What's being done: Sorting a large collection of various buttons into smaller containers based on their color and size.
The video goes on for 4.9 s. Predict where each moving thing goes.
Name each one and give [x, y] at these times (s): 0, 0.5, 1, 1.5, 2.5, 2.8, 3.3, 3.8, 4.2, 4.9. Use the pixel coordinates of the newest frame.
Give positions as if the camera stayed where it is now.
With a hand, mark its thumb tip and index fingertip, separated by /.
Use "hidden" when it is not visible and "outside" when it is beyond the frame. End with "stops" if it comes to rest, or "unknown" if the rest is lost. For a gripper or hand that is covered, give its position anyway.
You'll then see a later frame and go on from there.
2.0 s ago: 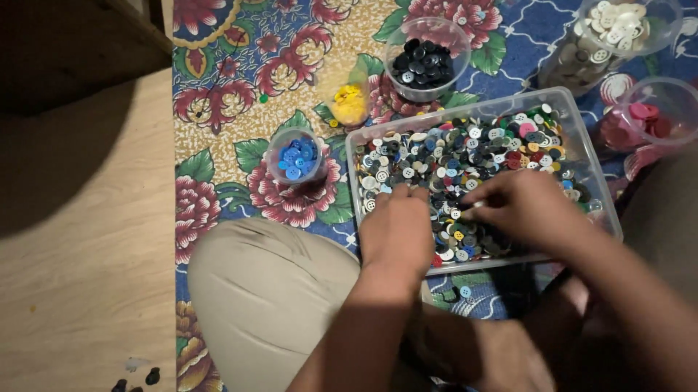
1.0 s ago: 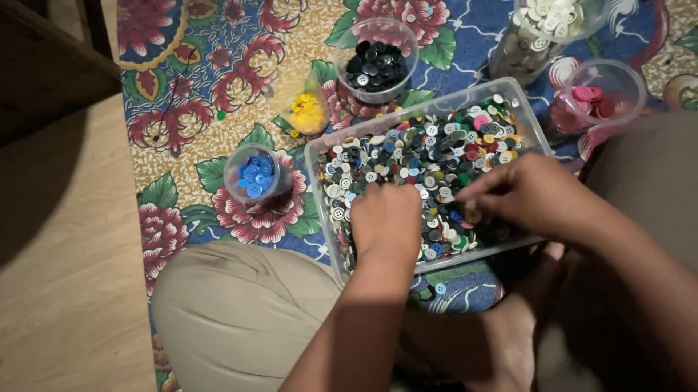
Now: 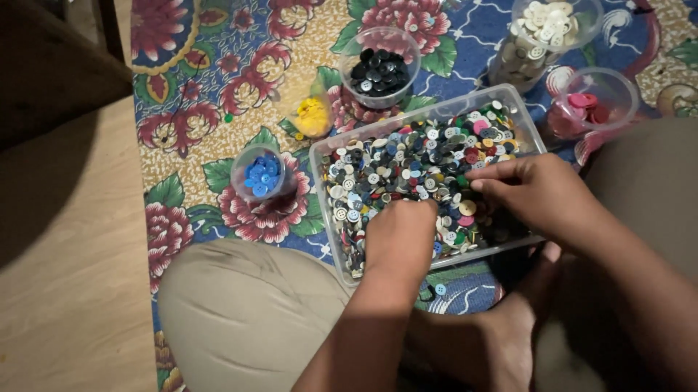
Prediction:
small white button: hidden [477, 186] [452, 202] hidden hidden hidden hidden hidden hidden hidden
left hand: [417, 225]/[420, 226] [431, 209]/[435, 203] [424, 204]/[427, 183] [411, 212]/[411, 190] [382, 233]/[384, 212] [378, 239]/[380, 217] [376, 238]/[377, 216] [401, 227]/[403, 205] [395, 231]/[396, 213] [434, 240]/[433, 204]
right hand: [485, 190]/[474, 182] [467, 199]/[458, 183] [459, 188]/[442, 181] [599, 29]/[575, 25] [453, 200]/[429, 186] [452, 162]/[455, 136] [457, 167]/[465, 160] [487, 187]/[473, 160] [448, 177]/[452, 168] [480, 171]/[488, 167]

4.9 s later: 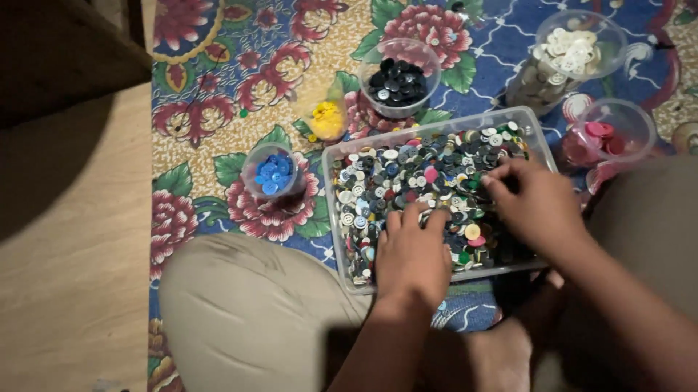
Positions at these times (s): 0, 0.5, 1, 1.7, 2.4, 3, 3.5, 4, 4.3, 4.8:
small white button: hidden hidden [465, 214] [475, 232] [462, 222] [472, 220] [478, 216] [469, 214] [489, 190] [554, 86]
left hand: [440, 251]/[443, 215] [423, 240]/[416, 219] [428, 263]/[429, 243] [428, 265]/[430, 246] [434, 265]/[431, 238] [446, 266]/[439, 226] [440, 249]/[439, 233] [419, 242]/[424, 223] [427, 245]/[421, 235] [414, 241]/[404, 218]
right hand: [492, 186]/[500, 184] [429, 217]/[428, 210] [459, 225]/[450, 208] [467, 239]/[467, 221] [465, 228]/[466, 233] [479, 223]/[462, 237] [476, 215]/[468, 225] [480, 217]/[469, 219] [498, 190]/[486, 198] [562, 82]/[540, 94]

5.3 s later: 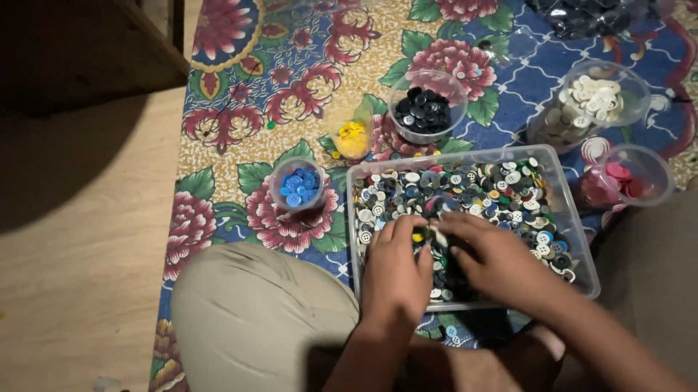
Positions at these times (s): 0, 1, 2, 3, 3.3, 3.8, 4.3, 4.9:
small white button: hidden hidden hidden [487, 216] [506, 202] [524, 176] hidden hidden
left hand: [424, 255]/[423, 224] [442, 268]/[442, 239] [434, 257]/[429, 218] [453, 264]/[461, 235] [446, 252]/[447, 230] [453, 261]/[453, 237] [453, 264]/[455, 238] [451, 256]/[446, 224]
right hand: [462, 258]/[436, 227] [477, 224]/[474, 200] [472, 242]/[460, 205] [490, 222]/[497, 218] [513, 207]/[502, 198] [528, 179]/[519, 186] [649, 72]/[597, 93] [475, 229]/[457, 211]

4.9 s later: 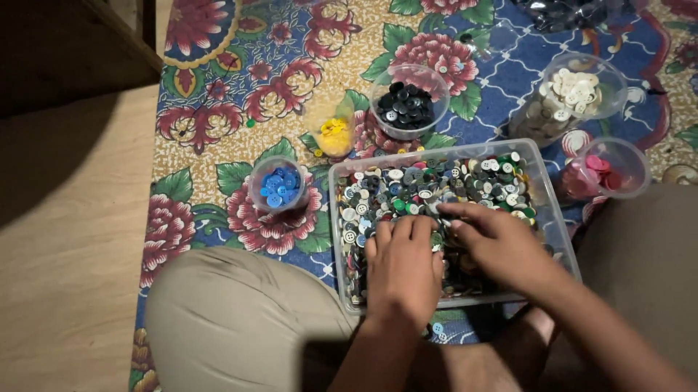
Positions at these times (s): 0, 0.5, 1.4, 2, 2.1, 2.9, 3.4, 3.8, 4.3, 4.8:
small white button: hidden hidden hidden hidden hidden hidden hidden [473, 193] [473, 194] [460, 183]
left hand: [436, 257]/[430, 226] [442, 271]/[440, 252] [438, 259]/[449, 223] [402, 266]/[415, 226] [403, 263]/[414, 223] [416, 263]/[421, 229] [414, 259]/[418, 223] [424, 257]/[428, 226] [434, 251]/[438, 222] [434, 242]/[433, 210]
right hand: [459, 230]/[441, 212] [461, 254]/[454, 247] [460, 248]/[454, 214] [481, 241]/[473, 208] [456, 252]/[434, 216] [491, 220]/[493, 214] [479, 204]/[478, 196] [482, 202]/[482, 187] [479, 203]/[481, 193] [467, 194]/[464, 175]

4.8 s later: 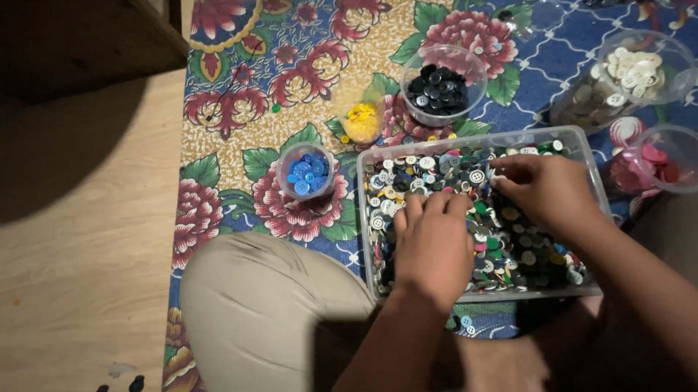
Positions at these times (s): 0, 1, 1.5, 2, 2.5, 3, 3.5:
small white button: [494, 174] [536, 201] [519, 222] [647, 95] hidden hidden hidden
left hand: [463, 237]/[464, 203] [472, 168]/[482, 162] [540, 233]/[530, 212] [510, 251]/[498, 231] [472, 258]/[468, 230] [439, 273]/[437, 245] [448, 273]/[442, 270]
right hand: [501, 186]/[500, 166] [538, 206]/[532, 193] [537, 220]/[526, 216] [689, 95]/[650, 80] [631, 151]/[639, 100] [513, 223]/[509, 196] [512, 277]/[473, 261]

